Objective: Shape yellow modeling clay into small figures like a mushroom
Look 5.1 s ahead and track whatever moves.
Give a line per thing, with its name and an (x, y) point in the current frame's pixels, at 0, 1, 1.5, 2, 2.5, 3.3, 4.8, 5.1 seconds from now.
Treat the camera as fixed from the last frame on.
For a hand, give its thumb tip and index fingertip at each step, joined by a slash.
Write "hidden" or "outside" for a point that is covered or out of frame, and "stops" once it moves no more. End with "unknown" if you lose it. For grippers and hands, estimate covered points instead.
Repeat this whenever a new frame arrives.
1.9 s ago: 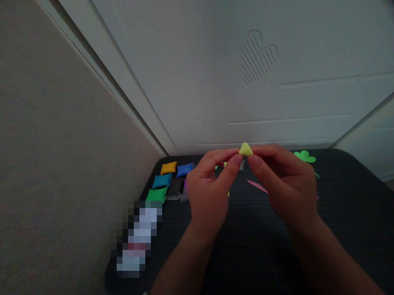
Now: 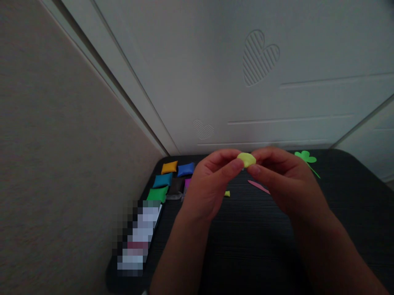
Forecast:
yellow clay mushroom cap: (247, 160) (251, 169) (253, 171) (251, 177) (225, 219) (222, 244) (228, 231) (229, 230)
left hand: (243, 163)/(244, 156) (248, 171)/(245, 168) (247, 171)/(248, 170) (250, 169)/(251, 167) (216, 145)/(218, 148) (170, 142)/(176, 148) stops
right hand: (248, 170)/(250, 162) (255, 176)/(254, 173) (258, 174)/(256, 171) (252, 167)/(254, 165) (238, 158)/(239, 155) (231, 249)/(223, 244) (234, 233)/(230, 231) (234, 232)/(231, 231)

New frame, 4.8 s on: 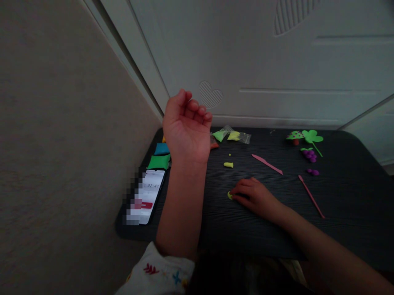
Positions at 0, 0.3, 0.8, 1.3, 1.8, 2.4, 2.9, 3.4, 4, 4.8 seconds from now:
yellow clay mushroom cap: (230, 195) (231, 194) (281, 87) (289, 101) (285, 91) (288, 104) (245, 166) (246, 177) stops
clear bag of red-brown clay: (214, 143) (214, 143) (214, 143) (214, 143) (214, 143) (214, 143) (214, 143) (212, 143) (211, 138) (261, 122)
left hand: (182, 91)/(190, 99) (183, 91)/(191, 98) (236, 101)/(239, 100) (264, 122)/(271, 104) (260, 115)/(263, 104) (267, 115)/(270, 108) (174, 84)/(180, 85) (210, 133)/(201, 132) (207, 137)/(202, 128) (255, 124)/(258, 124)
right hand: (235, 198)/(231, 196) (235, 196)/(231, 196) (273, 105)/(275, 97) (276, 114)/(280, 107) (275, 121)/(282, 100) (275, 119)/(273, 112) (247, 167)/(242, 164) (253, 180)/(244, 176) (273, 155)/(267, 152) (277, 121)/(274, 118)

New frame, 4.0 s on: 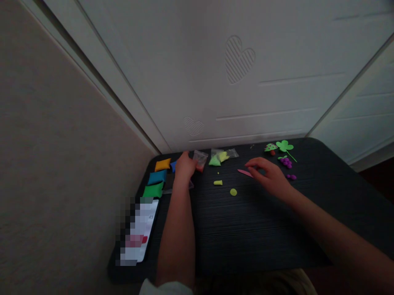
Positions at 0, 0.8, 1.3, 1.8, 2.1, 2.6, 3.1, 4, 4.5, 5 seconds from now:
clear bag of red-brown clay: (199, 161) (225, 148) (228, 150) (224, 133) (236, 132) (222, 143) (218, 143) (227, 143) (230, 145) (232, 146)
left hand: (196, 161)/(191, 154) (220, 151)/(224, 150) (221, 149)/(224, 148) (233, 149)/(230, 150) (235, 152)/(235, 155) (231, 154)/(232, 161) (229, 152)/(230, 160) (213, 139)/(212, 129) (216, 141)/(216, 133) (220, 142)/(220, 136)
right hand: (250, 169)/(245, 167) (236, 146)/(234, 144) (236, 148)/(233, 151) (237, 146)/(236, 149) (234, 154)/(233, 156) (233, 153)/(234, 158) (234, 150)/(235, 151) (241, 148)/(231, 141) (238, 148)/(227, 140) (236, 150)/(229, 141)

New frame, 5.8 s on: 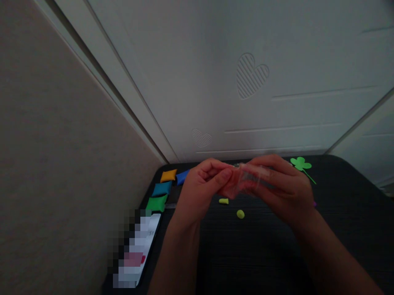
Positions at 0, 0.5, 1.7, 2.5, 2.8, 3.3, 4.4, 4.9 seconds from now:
clear bag of red-brown clay: (241, 179) (240, 180) (221, 166) (208, 186) (211, 187) hidden (202, 184) (202, 184)
small red-brown clay piece: hidden hidden (257, 160) hidden hidden (261, 168) (256, 172) (259, 165)
left hand: (232, 172)/(231, 171) (234, 173)/(231, 172) (214, 160)/(210, 158) (210, 183)/(211, 177) (210, 179)/(208, 169) (231, 165)/(234, 161) (235, 162)/(250, 171) (234, 163)/(246, 171)
right hand: (243, 185)/(240, 170) (240, 184)/(236, 177) (265, 166)/(263, 163) (269, 157)/(261, 152) (272, 154)/(259, 145) (262, 166)/(262, 164) (248, 179)/(255, 172) (266, 169)/(260, 154)

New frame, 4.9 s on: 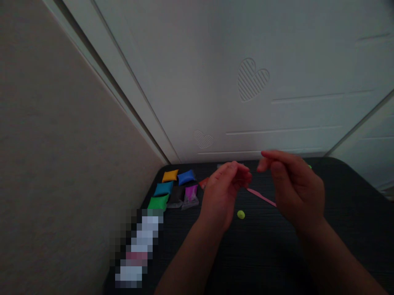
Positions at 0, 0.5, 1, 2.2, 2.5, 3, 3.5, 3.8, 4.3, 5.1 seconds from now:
small red-brown clay piece: (260, 165) (263, 158) hidden (260, 173) (261, 173) hidden hidden hidden (222, 192) (215, 178)
left hand: (236, 163)/(248, 170) (236, 163)/(248, 171) (233, 163)/(245, 170) (222, 159)/(237, 163) (212, 157)/(233, 155) (177, 160)/(201, 142) (184, 156)/(209, 142) (184, 158)/(207, 144) (202, 160)/(226, 148) (194, 161)/(215, 148)
right hand: (267, 168)/(261, 154) (267, 168)/(260, 153) (273, 165)/(269, 153) (254, 180)/(259, 173) (259, 176)/(256, 172) (216, 216)/(205, 199) (217, 218)/(206, 185) (217, 218)/(206, 190) (230, 197)/(222, 187) (217, 165)/(216, 170)

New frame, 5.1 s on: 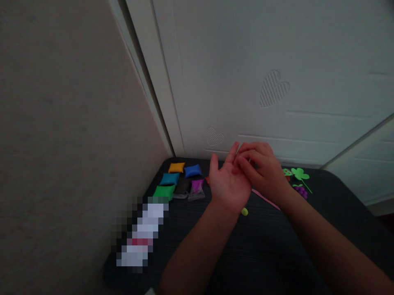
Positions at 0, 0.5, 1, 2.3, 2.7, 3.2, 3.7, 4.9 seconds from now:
small red-brown clay piece: (236, 170) (239, 181) (235, 180) hidden (238, 173) (241, 159) (240, 170) (265, 211)
left hand: (217, 152)/(239, 143) (215, 154)/(237, 145) (212, 155)/(234, 145) (210, 154)/(228, 142) (213, 154)/(231, 143) (219, 155)/(239, 145) (222, 155)/(245, 145) (270, 214)/(266, 211)
right hand: (240, 158)/(237, 163) (240, 183)/(238, 185) (238, 184)/(236, 181) (232, 165)/(235, 167) (234, 169)/(235, 170) (238, 167)/(237, 164) (240, 170)/(235, 166) (263, 216)/(262, 212)

